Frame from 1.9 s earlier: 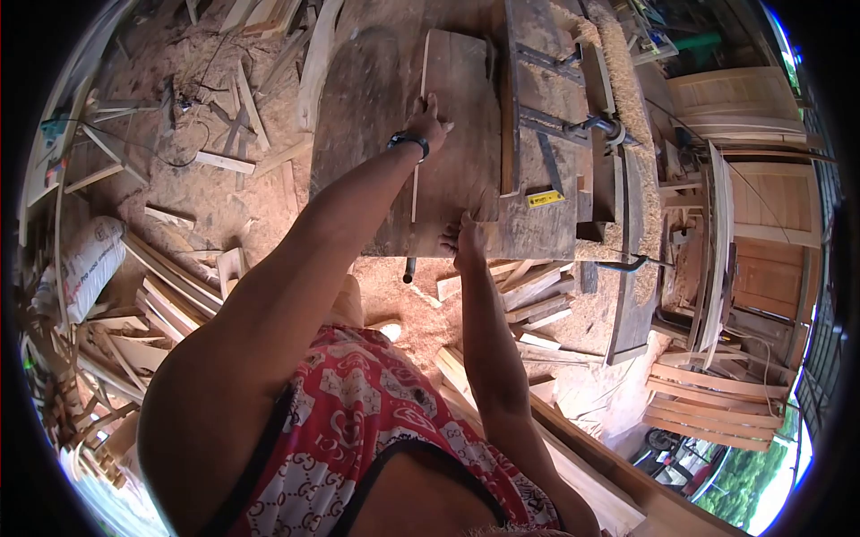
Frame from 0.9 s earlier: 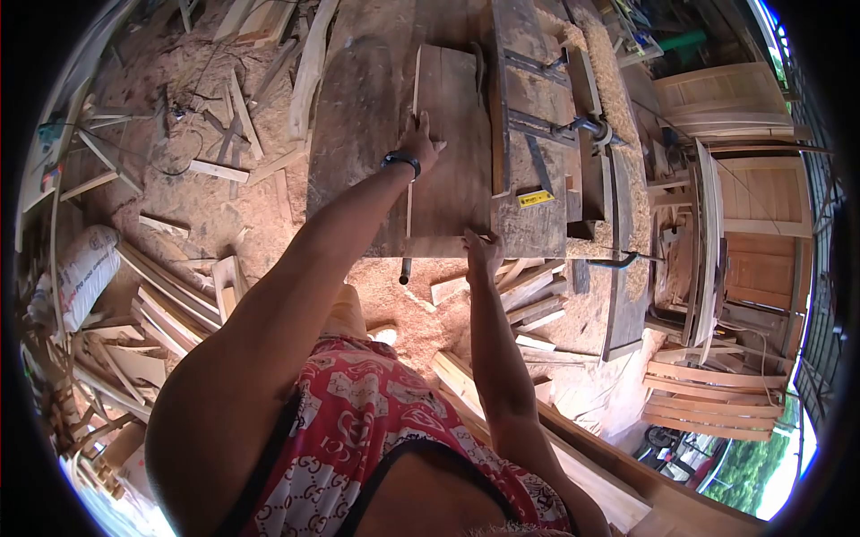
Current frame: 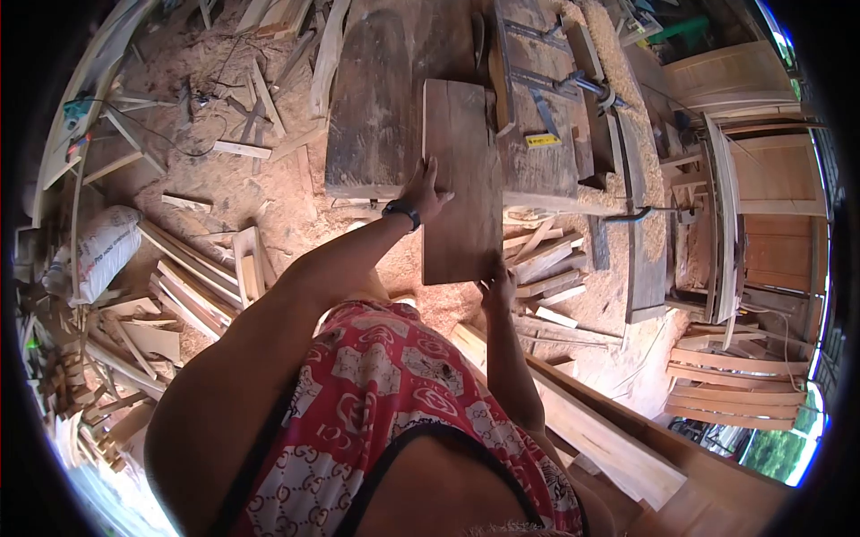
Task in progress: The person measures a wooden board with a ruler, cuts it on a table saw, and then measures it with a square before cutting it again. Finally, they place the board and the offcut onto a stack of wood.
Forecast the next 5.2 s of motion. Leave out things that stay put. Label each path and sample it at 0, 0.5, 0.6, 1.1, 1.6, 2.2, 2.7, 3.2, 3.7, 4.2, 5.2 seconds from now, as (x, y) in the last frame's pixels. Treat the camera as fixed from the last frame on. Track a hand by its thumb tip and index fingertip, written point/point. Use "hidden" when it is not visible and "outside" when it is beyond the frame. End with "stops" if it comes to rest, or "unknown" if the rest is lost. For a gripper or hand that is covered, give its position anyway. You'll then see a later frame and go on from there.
wide wooden board: (461, 181) (482, 287) (480, 289) (476, 287) (472, 288) (466, 304) (473, 305) (470, 309) (482, 298) (523, 252) (454, 158)
left hand: (450, 189)/(430, 151) (496, 219)/(493, 182) (523, 226)/(518, 193) (458, 273)/(444, 239) (452, 259)/(445, 253) (434, 257)/(455, 267) (433, 271)/(460, 281) (412, 263)/(444, 269) (439, 283)/(461, 273) (474, 245)/(457, 192) (439, 153)/(413, 127)
right hand: (496, 257)/(495, 259) (509, 356)/(507, 342) (509, 364)/(508, 350) (494, 367)/(504, 357) (482, 380)/(509, 370) (484, 388)/(512, 378) (496, 393)/(516, 384) (488, 406)/(499, 392) (522, 393)/(535, 377) (652, 200)/(640, 210) (489, 229)/(483, 226)

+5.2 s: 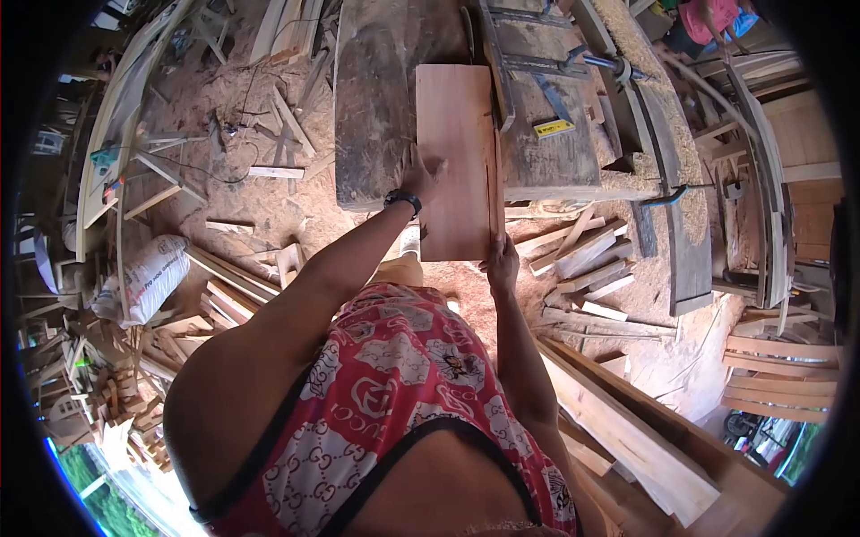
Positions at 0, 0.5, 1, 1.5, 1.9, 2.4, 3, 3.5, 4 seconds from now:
wide wooden board: (456, 161) (460, 145) (458, 138) (459, 134) (457, 125) (455, 107) (448, 83) (446, 69) (445, 60)
left hand: (441, 158)/(412, 136) (453, 141)/(425, 115) (450, 135)/(423, 108) (448, 131)/(422, 105) (445, 122)/(421, 100) (444, 104)/(420, 81) (444, 78)/(419, 59) (441, 63)/(419, 46) (442, 53)/(419, 37)
right hand: (498, 230)/(496, 227) (500, 209)/(499, 214) (490, 232)/(505, 196) (500, 224)/(499, 197) (496, 210)/(498, 188) (493, 190)/(494, 162) (488, 156)/(491, 132) (488, 129)/(486, 113) (487, 118)/(486, 102)

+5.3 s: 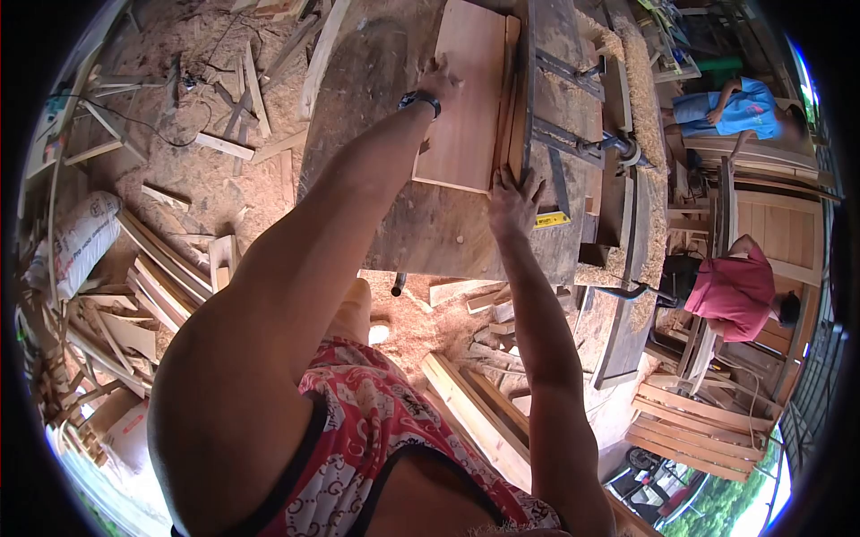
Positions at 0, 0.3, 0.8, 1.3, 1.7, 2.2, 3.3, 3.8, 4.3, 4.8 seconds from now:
wide wooden board: (468, 94) (467, 93) (465, 98) (457, 140) (448, 222) (441, 274) (362, 334) (379, 345) (401, 355) (475, 390)
narrow wooden offcut strip: hidden hidden (506, 107) (505, 127) (492, 180) (473, 206) (484, 157) (474, 249) (516, 330) (465, 305)
left hand: (462, 78)/(441, 48) (463, 78)/(441, 47) (463, 86)/(443, 54) (456, 131)/(434, 93) (442, 215)/(420, 173) (421, 326)/(411, 303) (322, 374)/(358, 377) (327, 384)/(354, 374) (357, 388)/(359, 373) (387, 421)/(373, 390)
right hand: (499, 188)/(500, 164) (498, 188)/(500, 165) (495, 198)/(499, 172) (485, 252)/(493, 223) (462, 331)/(475, 307) (468, 324)/(470, 314) (472, 314)/(492, 303) (454, 376)/(464, 374) (512, 380)/(541, 377) (562, 406)/(614, 396)

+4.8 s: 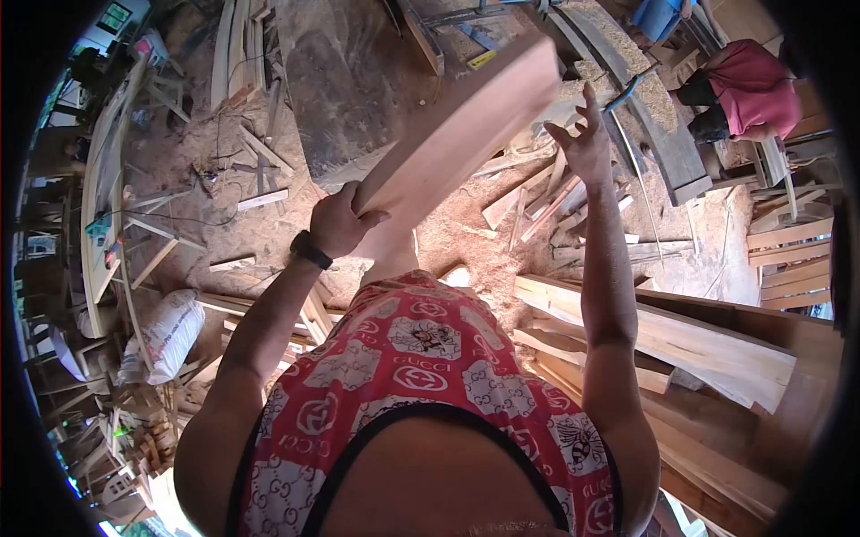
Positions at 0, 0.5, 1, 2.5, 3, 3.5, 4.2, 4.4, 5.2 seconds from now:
wide wooden board: (450, 145) (441, 146) (403, 105) (413, 28) (423, 26) (404, 3) (391, 3) outside outside
left hand: (386, 210)/(364, 186) (419, 225)/(396, 216) (429, 164)/(406, 169) (435, 58)/(431, 49) (434, 58)/(432, 54) (413, 27)/(411, 23) (324, 70)/(294, 69) (311, 88)/(285, 104) (305, 88)/(294, 112)
right hand: (549, 120)/(588, 81) (422, 181)/(428, 135) (428, 184)/(433, 164) (444, 82)/(441, 56) (440, 80)/(458, 61) (416, 43)/(433, 39) (393, 13)/(411, 14) (387, 5)/(405, 5) outside

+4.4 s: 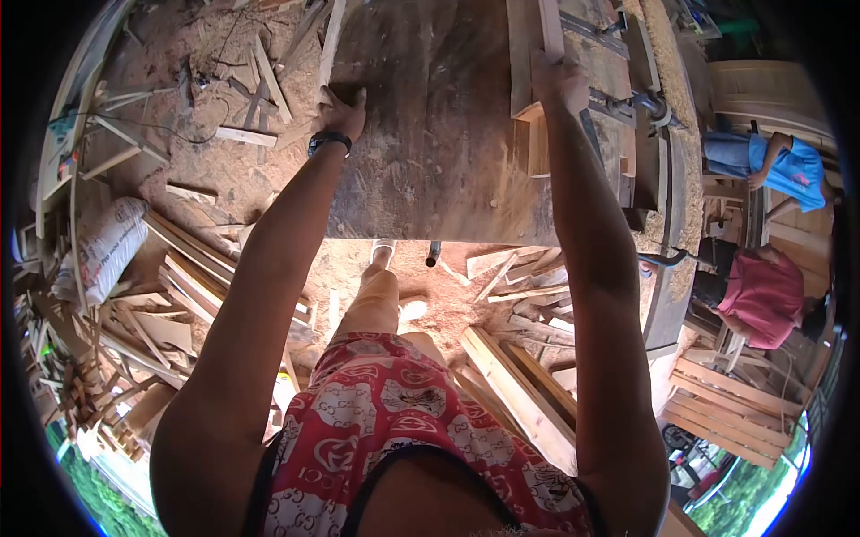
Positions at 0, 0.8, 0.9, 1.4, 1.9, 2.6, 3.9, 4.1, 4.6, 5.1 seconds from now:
wide wooden board: (543, 38) outside outside outside outside (365, 84) (411, 358) (410, 374) (432, 437) (434, 439)
thin wide wooden offcut slab: hidden hidden hidden hidden hidden (320, 138) (276, 337) (287, 330) (334, 361) (514, 381)
left hand: (365, 87)/(320, 86) (356, 82)/(325, 101) (357, 82)/(324, 99) (356, 78)/(329, 99) (350, 81)/(327, 101) (315, 176)/(313, 166) (259, 343)/(258, 334) (267, 329)/(270, 322) (319, 347)/(323, 344) (521, 366)/(519, 362)
right hand: (539, 50)/(556, 62) (538, 8)/(551, 13) outside/(549, 5) outside outside (377, 177)/(417, 137) (421, 414)/(419, 397) (414, 435)/(417, 418) (416, 460)/(425, 463) (375, 487)/(380, 488)

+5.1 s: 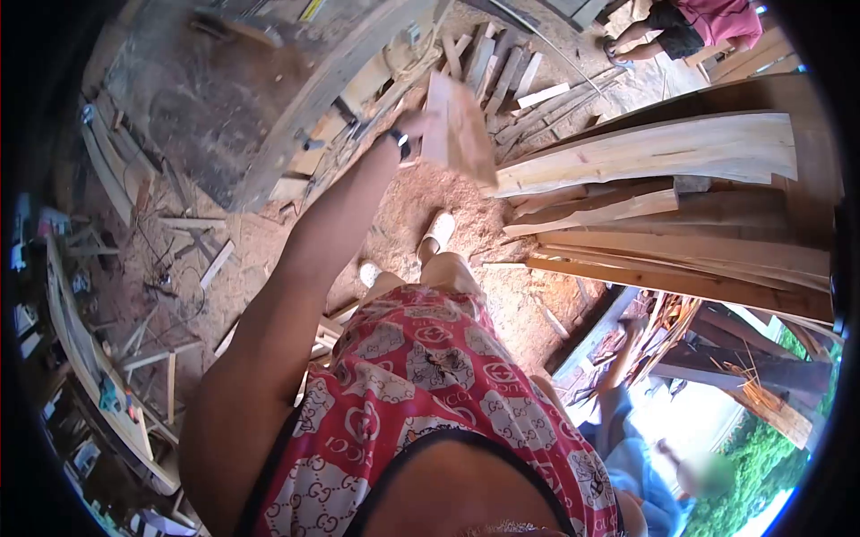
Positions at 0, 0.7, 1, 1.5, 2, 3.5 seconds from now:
wide wooden board: (506, 279) (527, 276) (537, 288) (532, 331) (551, 305) (572, 239)
thin wide wooden offcut slab: (460, 130) (493, 64) (499, 53) stops
left hand: (438, 112)/(440, 114) (389, 235)/(377, 240) (345, 247)/(341, 256) (334, 249)/(332, 258) (396, 255)/(387, 258) (433, 296)/(422, 297)
right hand: (528, 379)/(539, 377) (529, 311)/(536, 314) (539, 315)/(555, 314) (551, 340)/(563, 327) (571, 319)/(570, 312) (575, 254)/(574, 248)

